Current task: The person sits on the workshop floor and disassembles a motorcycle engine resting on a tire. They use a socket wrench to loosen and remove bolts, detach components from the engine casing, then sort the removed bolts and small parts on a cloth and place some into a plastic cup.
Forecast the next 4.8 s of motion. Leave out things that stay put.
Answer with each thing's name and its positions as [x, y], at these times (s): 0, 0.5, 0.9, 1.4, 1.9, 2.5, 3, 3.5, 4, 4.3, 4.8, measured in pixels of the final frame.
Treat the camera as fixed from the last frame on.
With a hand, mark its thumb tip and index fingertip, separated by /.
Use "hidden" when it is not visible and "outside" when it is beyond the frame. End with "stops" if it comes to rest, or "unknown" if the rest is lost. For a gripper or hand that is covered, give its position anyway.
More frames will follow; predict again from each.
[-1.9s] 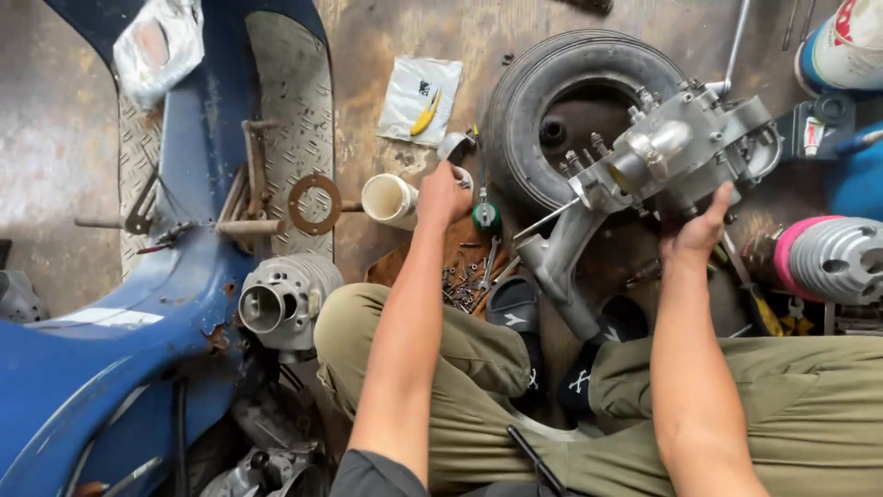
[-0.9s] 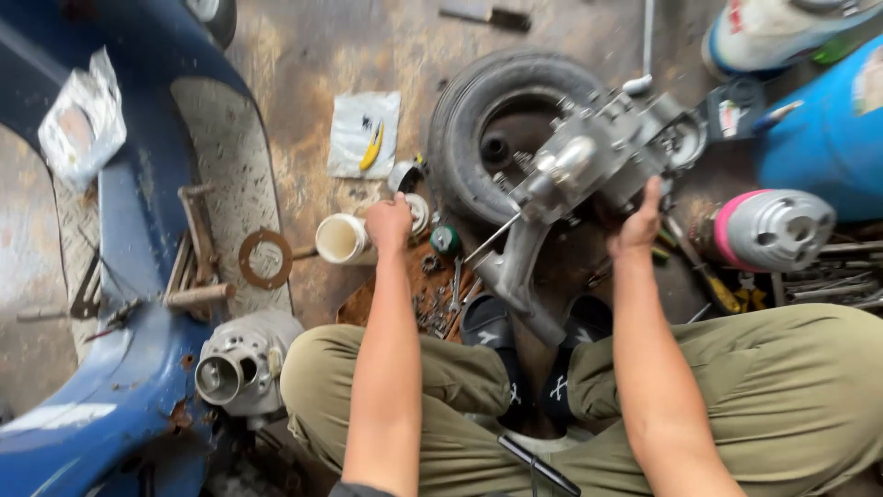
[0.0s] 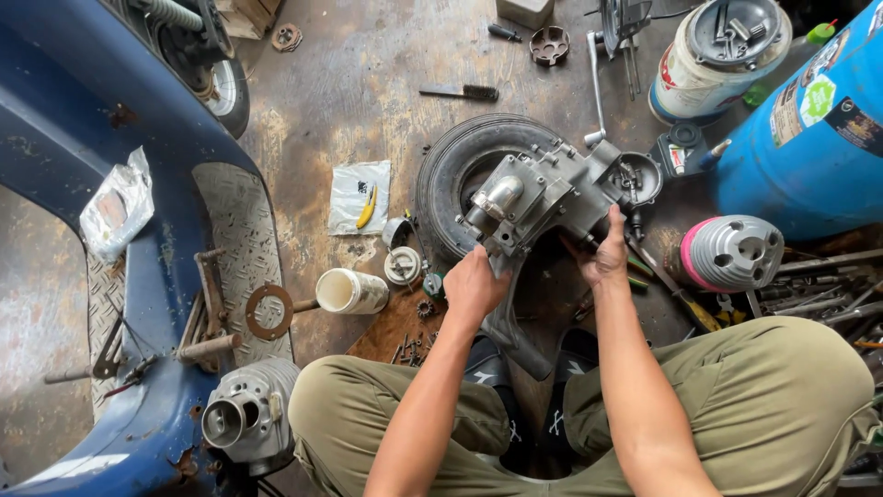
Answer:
silver engine casing: [545, 200] [514, 181] [501, 186] [493, 182] [490, 177] [517, 165] [522, 171] [521, 178] [519, 169] stops
left hand: [509, 275]/[485, 262] [477, 235]/[459, 231] [447, 215]/[436, 211] [440, 221]/[428, 214] [437, 206]/[430, 203] [456, 184]/[448, 184] [460, 196]/[449, 190] [463, 204]/[448, 195] stops
right hand: [612, 195]/[598, 204] [592, 191]/[588, 201] [567, 205]/[576, 223] [557, 206]/[570, 222] [556, 206]/[566, 222] [574, 201]/[594, 209] [577, 223]/[589, 226] [572, 201]/[627, 177] [577, 205]/[619, 189] [601, 205]/[623, 188] [613, 201]/[621, 180]

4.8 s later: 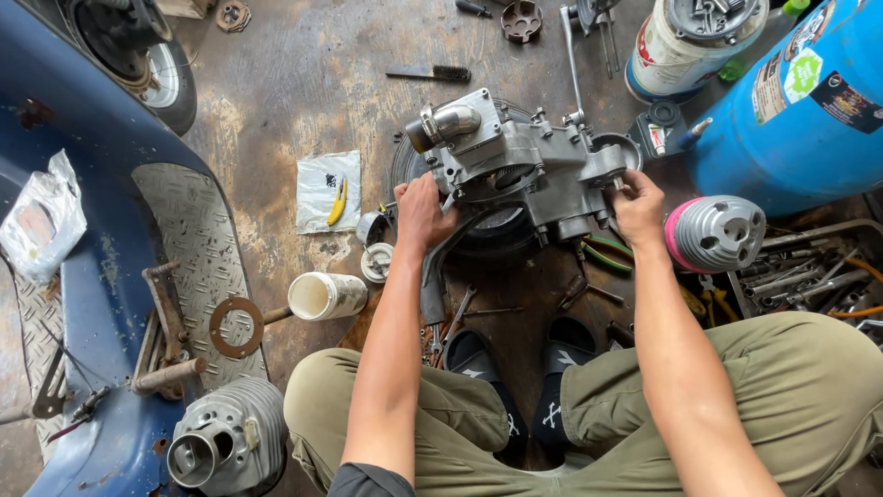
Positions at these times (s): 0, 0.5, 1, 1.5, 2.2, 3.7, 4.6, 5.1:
right hand: [608, 193]/[615, 170] [613, 191]/[616, 175] [603, 248]/[602, 245] [532, 240]/[532, 244] [527, 242]/[526, 246] [576, 239]/[580, 251] [587, 237]/[565, 248] [590, 235]/[568, 254]

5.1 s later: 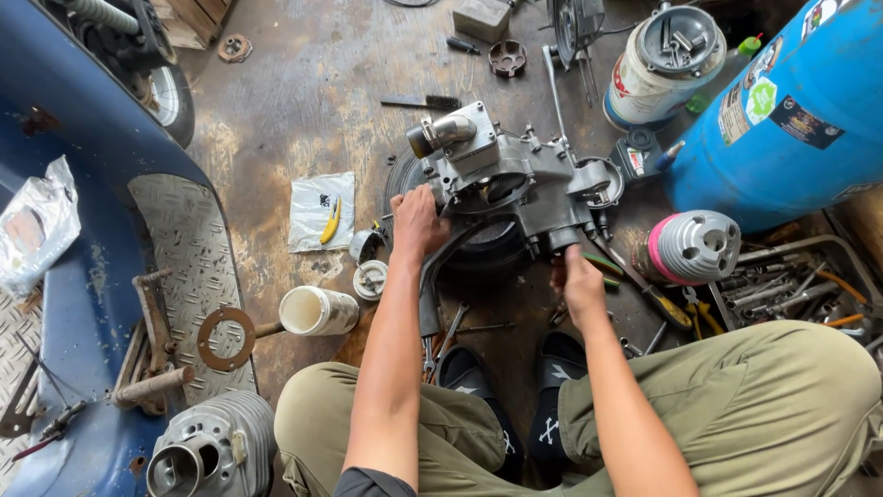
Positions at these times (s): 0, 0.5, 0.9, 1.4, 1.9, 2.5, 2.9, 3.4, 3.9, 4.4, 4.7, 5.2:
right hand: [581, 246]/[560, 265] [562, 253]/[559, 275] [576, 248]/[547, 261] [556, 256]/[565, 271] [564, 254]/[550, 265] [565, 252]/[549, 262] [556, 261]/[562, 270] [491, 237]/[507, 186] [502, 241]/[497, 203] [497, 249]/[486, 207] [506, 235]/[516, 181] [507, 239]/[508, 185]

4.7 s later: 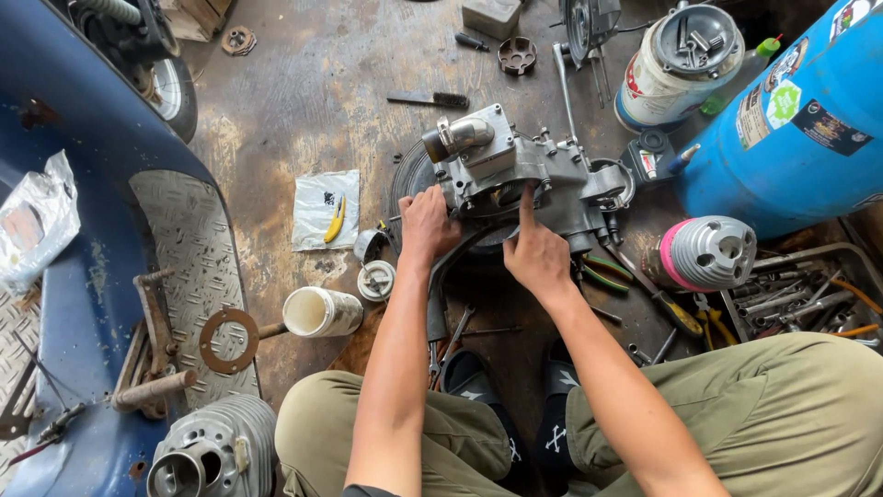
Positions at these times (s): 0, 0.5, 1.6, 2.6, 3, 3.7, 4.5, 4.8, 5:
right hand: [517, 238]/[528, 183] [517, 242]/[520, 187] [520, 249]/[509, 214] [522, 236]/[530, 182] [517, 260]/[502, 222] [513, 252]/[509, 201] [525, 241]/[514, 189] [530, 246]/[520, 209] [546, 244]/[548, 218]

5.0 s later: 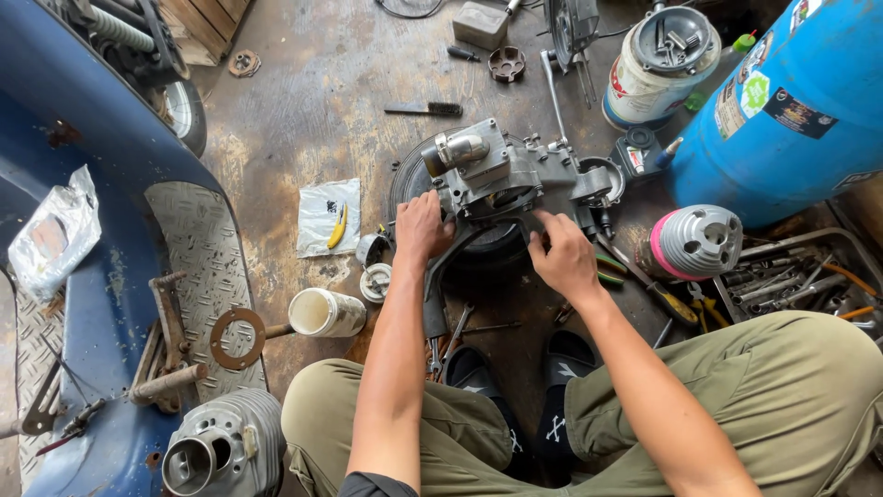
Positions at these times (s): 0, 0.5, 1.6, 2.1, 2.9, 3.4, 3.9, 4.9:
Y-shaped socket wrench: [589, 306] [589, 306] [589, 306] [589, 306] [589, 306] [586, 293] [583, 282] [551, 308]
left hand: [453, 224]/[436, 208] [417, 235]/[396, 212] [464, 276]/[523, 273] [495, 281]/[510, 290] [464, 218]/[477, 228] [459, 219]/[476, 223] [496, 247]/[506, 250] [541, 297]/[539, 283]
right hand: [535, 238]/[536, 212] [544, 226]/[547, 220] [527, 310]/[515, 285] [522, 289]/[522, 318] [529, 277]/[513, 294] [554, 264]/[549, 280] [594, 302]/[594, 286] [557, 322]/[568, 314]

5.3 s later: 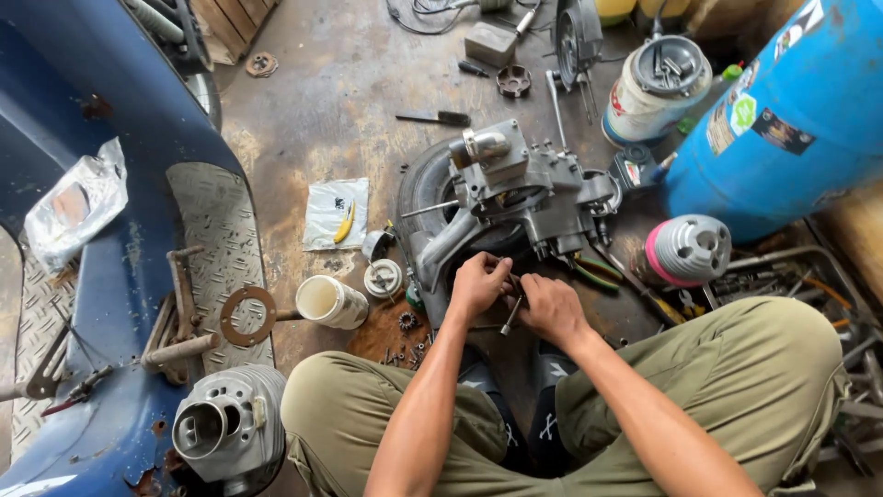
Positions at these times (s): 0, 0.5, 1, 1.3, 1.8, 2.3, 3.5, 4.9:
Y-shaped socket wrench: [517, 300] [509, 265] [496, 258] [492, 259] [488, 258] [490, 251] [519, 256] [524, 251]
left hand: [511, 263]/[504, 266] [493, 239]/[492, 237] [483, 238]/[482, 232] [482, 235]/[480, 227] [479, 234]/[482, 222] [481, 232]/[480, 222] [478, 220]/[485, 223] [481, 223]/[480, 228]
right hand: [522, 303]/[528, 293] [502, 258]/[486, 265] [489, 252]/[469, 257] [486, 250]/[470, 259] [483, 252]/[472, 260] [482, 252]/[471, 260] [508, 250]/[502, 253] [514, 253]/[502, 252]

